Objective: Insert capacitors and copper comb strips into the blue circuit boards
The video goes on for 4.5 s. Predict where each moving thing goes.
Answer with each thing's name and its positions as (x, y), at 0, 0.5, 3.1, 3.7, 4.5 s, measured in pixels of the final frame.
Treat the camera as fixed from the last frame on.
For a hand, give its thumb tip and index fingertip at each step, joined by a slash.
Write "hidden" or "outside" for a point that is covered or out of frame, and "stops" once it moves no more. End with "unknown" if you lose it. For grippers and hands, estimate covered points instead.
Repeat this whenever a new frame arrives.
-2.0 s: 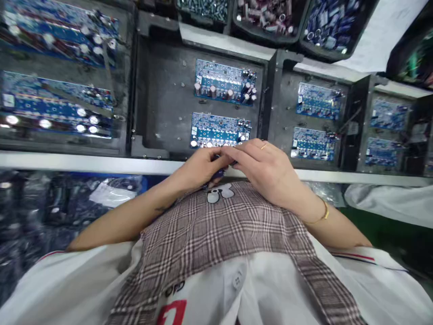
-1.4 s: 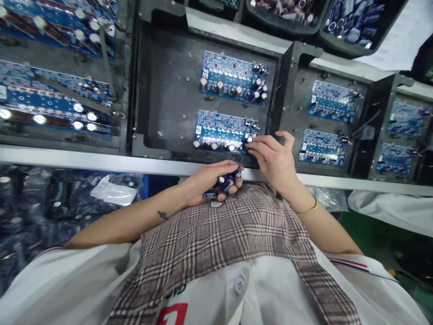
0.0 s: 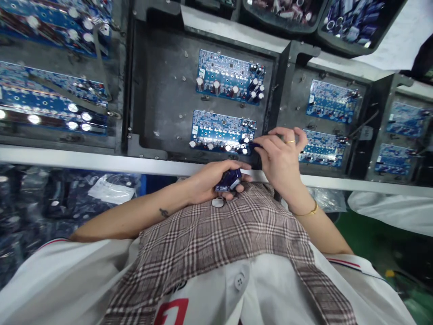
bunch of copper comb strips: hidden hidden hidden (161, 45) (149, 40)
right hand: (261, 148)/(252, 144) (260, 146)/(249, 142) (253, 153)/(248, 153) (230, 44)/(221, 49) (214, 30)/(208, 48)

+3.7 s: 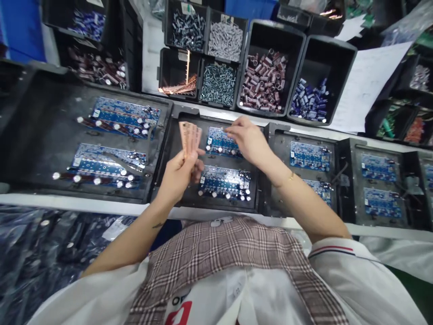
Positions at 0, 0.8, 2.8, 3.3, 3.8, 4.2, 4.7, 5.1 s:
black tray with two blue circuit boards: (303, 172) (303, 172) (303, 172) (303, 172) (301, 174) (302, 173) (307, 173) (223, 166)
bunch of copper comb strips: (190, 142) (183, 138) hidden hidden (273, 164) (275, 164) (276, 158) (169, 148)
copper comb strip: hidden (224, 144) (214, 187) hidden hidden hidden hidden hidden
left hand: (198, 154)/(201, 157) (198, 150)/(195, 150) unknown
right hand: (230, 135)/(224, 136) (220, 133)/(216, 138) (219, 190)/(214, 190) (286, 179)/(280, 171) (348, 194)/(355, 183) (347, 195)/(348, 183) (353, 197)/(358, 185) (278, 188)/(281, 174)

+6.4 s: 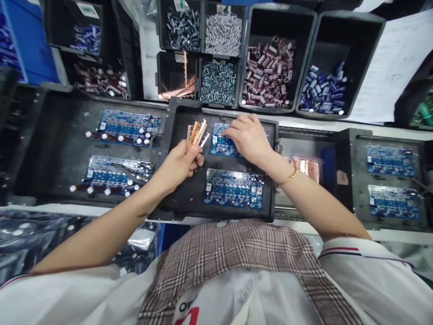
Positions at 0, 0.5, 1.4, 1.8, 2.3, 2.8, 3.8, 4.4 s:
bunch of copper comb strips: (196, 136) (194, 139) (190, 150) (199, 164) (202, 171) hidden hidden hidden
copper comb strip: (225, 136) (223, 137) (223, 142) (237, 138) stops
copper comb strip: hidden (206, 150) (205, 152) (220, 180) (221, 183) (245, 193) hidden hidden
left hand: (201, 147)/(197, 151) (207, 151)/(203, 150) (201, 162)/(196, 163) (203, 173)/(208, 177) (210, 184)/(200, 188) (247, 73)/(242, 55) unknown
right hand: (225, 133)/(223, 137) (224, 137)/(223, 139) (223, 146)/(221, 151) (227, 186)/(219, 184) (224, 190)/(216, 187) (252, 240)/(242, 221) (238, 202)/(230, 196) (248, 189)/(238, 176)

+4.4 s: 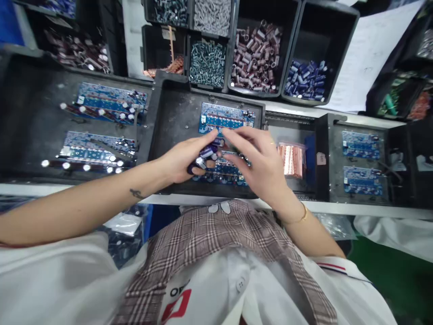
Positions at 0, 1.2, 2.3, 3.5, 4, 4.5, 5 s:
handful of blue capacitors: (206, 158) (228, 156) (227, 148) (226, 152) (227, 148) (224, 167) (215, 170)
blue capacitor: hidden hidden (245, 130) (252, 129) (251, 128) (254, 135) (255, 134)
left hand: (220, 133)/(222, 145) (237, 133)/(238, 151) (242, 131)/(241, 136) (236, 138)/(237, 141) (237, 135)/(238, 141) (235, 155)/(240, 155) (226, 155)/(232, 155)
right hand: (233, 157)/(223, 145) (254, 137)/(245, 133) (247, 135)/(243, 124) (261, 127)/(250, 120) (254, 129)/(248, 123) (254, 136)/(258, 135) (257, 132)/(260, 135)

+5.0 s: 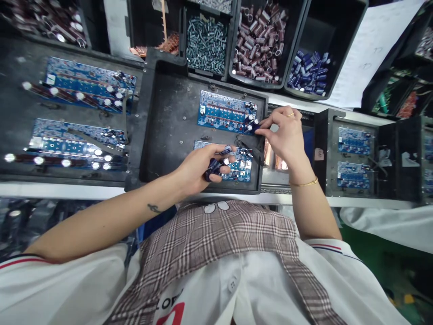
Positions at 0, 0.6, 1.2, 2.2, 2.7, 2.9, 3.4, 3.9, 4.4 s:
handful of blue capacitors: (218, 165) (220, 166) (224, 203) (228, 207) (226, 209) (226, 207) (239, 203) (237, 202) (315, 62)
blue capacitor: hidden hidden hidden hidden hidden (238, 187) (252, 172) (248, 170) hidden
left hand: (231, 150)/(236, 150) (232, 147)/(235, 159) (241, 186)/(248, 190) (241, 198)/(250, 196) (239, 194)/(244, 195) (238, 187)/(243, 199) (244, 198)/(255, 197) (246, 192)/(247, 193) (311, 69)/(304, 70)
right hand: (260, 126)/(263, 129) (253, 134)/(249, 134) (249, 170)/(241, 164) (249, 182)/(243, 178) (248, 183)/(245, 178) (246, 188)/(240, 179) (257, 174)/(251, 170) (254, 179)/(247, 174) (289, 176)/(292, 169)

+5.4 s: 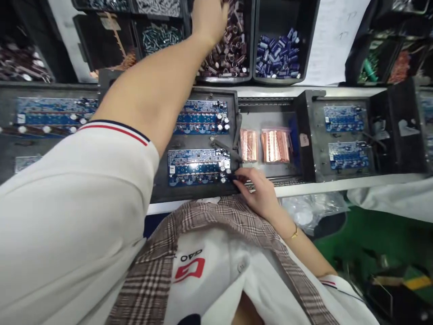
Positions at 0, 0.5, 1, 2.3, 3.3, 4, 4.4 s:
handful of brown capacitors: (223, 14) (172, 127) (181, 196) (165, 169) (149, 167) (139, 169) (142, 168)
brown capacitor: hidden hidden hidden (181, 139) (160, 131) (166, 126) (166, 127)
left hand: (234, 4)/outside (186, 112)/(203, 111) (192, 167)/(197, 178) (172, 142)/(178, 147) (156, 143)/(159, 149) (144, 151)/(153, 148) (147, 152)/(151, 152)
right hand: (239, 181)/(233, 176) (234, 185)/(230, 182) (202, 180)/(192, 167) (179, 138)/(175, 137) (161, 133)/(157, 134) (162, 127)/(167, 128) (162, 131)/(167, 129)

